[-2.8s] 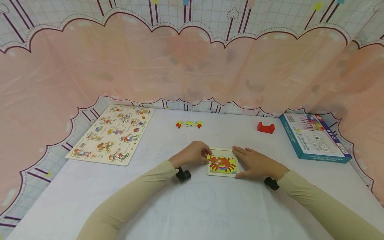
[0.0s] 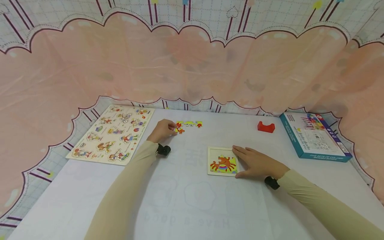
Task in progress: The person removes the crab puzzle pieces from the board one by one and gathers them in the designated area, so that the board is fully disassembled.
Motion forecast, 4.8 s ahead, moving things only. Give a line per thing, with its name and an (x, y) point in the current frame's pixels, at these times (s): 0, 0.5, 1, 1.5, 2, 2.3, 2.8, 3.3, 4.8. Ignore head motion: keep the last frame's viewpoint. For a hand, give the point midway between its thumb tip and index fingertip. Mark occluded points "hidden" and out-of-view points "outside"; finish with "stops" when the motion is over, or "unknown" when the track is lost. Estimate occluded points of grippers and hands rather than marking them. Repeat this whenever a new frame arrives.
left hand: (173, 131) (202, 139) (217, 158) (218, 159) (220, 160) (221, 161) (221, 161) (222, 162) (220, 160)

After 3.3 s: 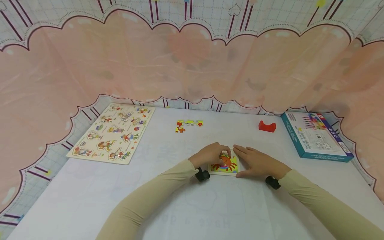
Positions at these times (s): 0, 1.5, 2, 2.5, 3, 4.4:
orange crab body puzzle piece: (225, 160) (225, 160) (225, 160) (225, 159) (224, 158) (225, 151)
left hand: (223, 162) (221, 159) (221, 160) (221, 159) (220, 158) (221, 151)

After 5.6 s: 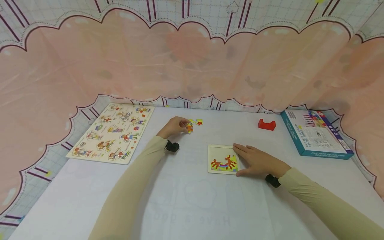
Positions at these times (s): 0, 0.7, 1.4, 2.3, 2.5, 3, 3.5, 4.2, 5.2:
left hand: (185, 127) (184, 129) (181, 129) (196, 131) (209, 139) (224, 160) stops

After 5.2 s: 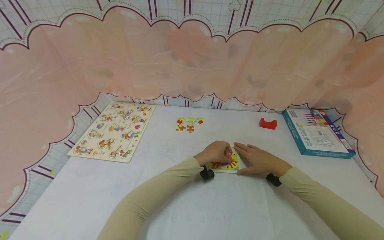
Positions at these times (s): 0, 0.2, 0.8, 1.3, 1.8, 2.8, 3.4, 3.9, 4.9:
yellow and orange crab puzzle piece: (233, 157) (233, 157) (229, 151) (212, 131) (205, 130) (199, 128) stops
left hand: (227, 159) (227, 158) (223, 152) (206, 132) (200, 131) (194, 127) stops

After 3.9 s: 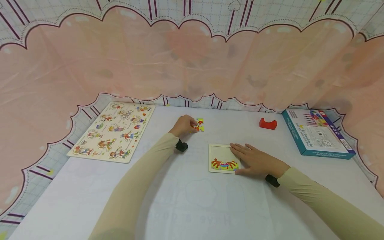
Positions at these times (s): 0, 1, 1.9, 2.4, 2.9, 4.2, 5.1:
left hand: (194, 128) (193, 128) (192, 122) (203, 138) (210, 163) stops

